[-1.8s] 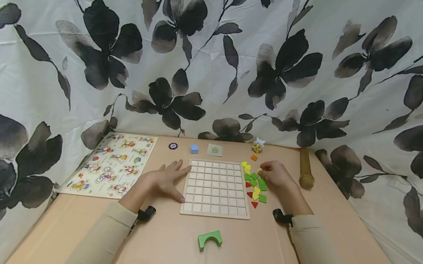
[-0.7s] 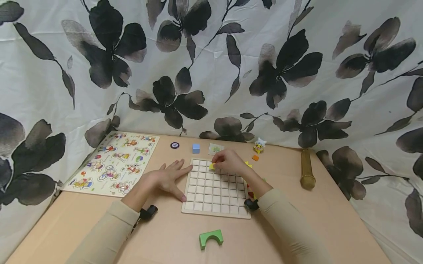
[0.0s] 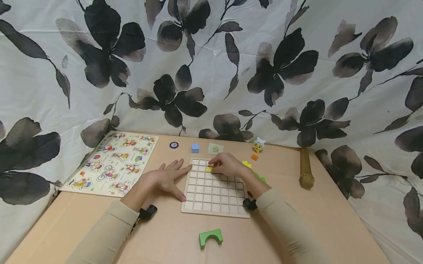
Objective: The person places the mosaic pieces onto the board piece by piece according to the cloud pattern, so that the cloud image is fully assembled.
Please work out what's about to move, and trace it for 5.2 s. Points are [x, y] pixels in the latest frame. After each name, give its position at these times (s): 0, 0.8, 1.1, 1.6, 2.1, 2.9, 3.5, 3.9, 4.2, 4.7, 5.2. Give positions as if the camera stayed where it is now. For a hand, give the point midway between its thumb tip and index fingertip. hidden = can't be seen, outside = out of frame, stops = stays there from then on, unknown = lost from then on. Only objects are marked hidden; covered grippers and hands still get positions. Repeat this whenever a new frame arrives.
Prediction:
orange square tile: [254, 157] [255, 157] [255, 157] [255, 164] [247, 152] [219, 163] [217, 169] stops
right hand: [209, 167] [252, 152] [252, 157] [253, 165] [248, 153] [218, 164] [217, 170] [226, 156] [240, 152] [247, 164] [242, 161]

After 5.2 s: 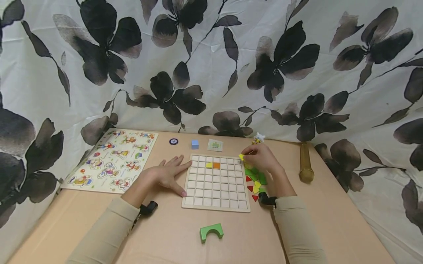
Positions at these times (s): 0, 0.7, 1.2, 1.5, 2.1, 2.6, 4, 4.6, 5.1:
yellow quarter-circle tile: [241, 157] [222, 166] stops
yellow quarter-circle tile: hidden hidden hidden hidden [244, 159] [242, 154] [201, 170] stops
right hand: [242, 157] [222, 165] [222, 168] [235, 152] [243, 159] [241, 153] [199, 171] [199, 174] [227, 154]

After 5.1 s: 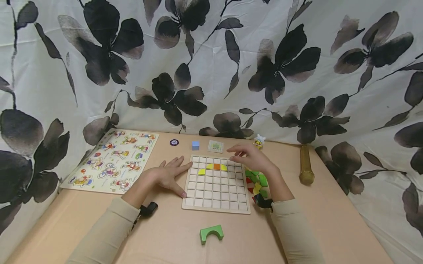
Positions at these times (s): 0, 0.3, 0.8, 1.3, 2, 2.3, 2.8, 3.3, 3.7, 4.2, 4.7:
green square tile: [255, 172] [255, 172] [256, 172] [255, 168] [225, 156] [213, 160] [209, 171] stops
right hand: [227, 156] [245, 159] [253, 171] [253, 166] [226, 157] [213, 162] [210, 172] [209, 174] [225, 159] [249, 169] [247, 174]

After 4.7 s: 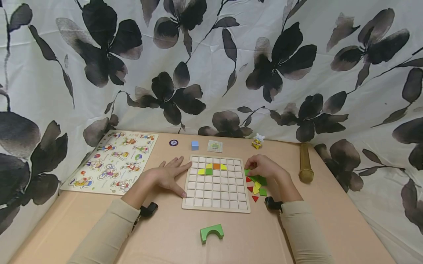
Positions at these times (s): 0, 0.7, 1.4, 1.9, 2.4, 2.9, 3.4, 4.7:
green square tile: [248, 172] [241, 161] [217, 161] [216, 171] stops
green square tile: [262, 176] [262, 176] [262, 176] [262, 176] [262, 176] [262, 176] [261, 175] [234, 164]
right hand: [246, 173] [240, 159] [218, 161] [216, 172] [218, 168] [246, 160] [258, 175] [233, 164]

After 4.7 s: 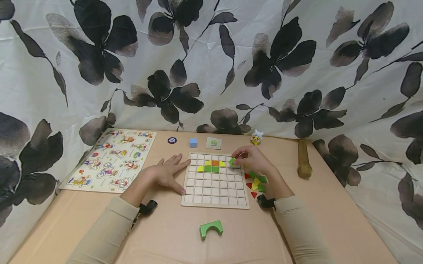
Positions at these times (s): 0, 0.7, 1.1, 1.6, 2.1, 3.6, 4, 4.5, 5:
green square tile: [233, 161] [224, 169] stops
yellow quarter-circle tile: hidden hidden hidden hidden [247, 163] [229, 171] stops
right hand: [232, 161] [223, 168] [221, 171] [236, 156] [245, 165] [228, 171] [246, 168] [256, 183] [258, 182]

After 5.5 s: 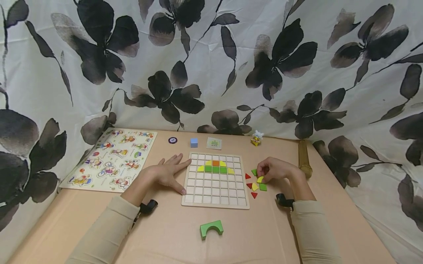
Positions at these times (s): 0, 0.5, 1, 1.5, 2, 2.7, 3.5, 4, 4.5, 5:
yellow quarter-circle tile: [260, 179] [247, 166] [212, 166] [200, 174] stops
green square tile: [254, 172] [254, 172] [254, 172] [254, 172] [254, 172] [254, 172] [256, 172] [250, 165] [224, 161] [208, 173]
right hand: [260, 181] [246, 167] [210, 165] [197, 173] [196, 175] [231, 159] [254, 174] [250, 165] [225, 163] [208, 175]

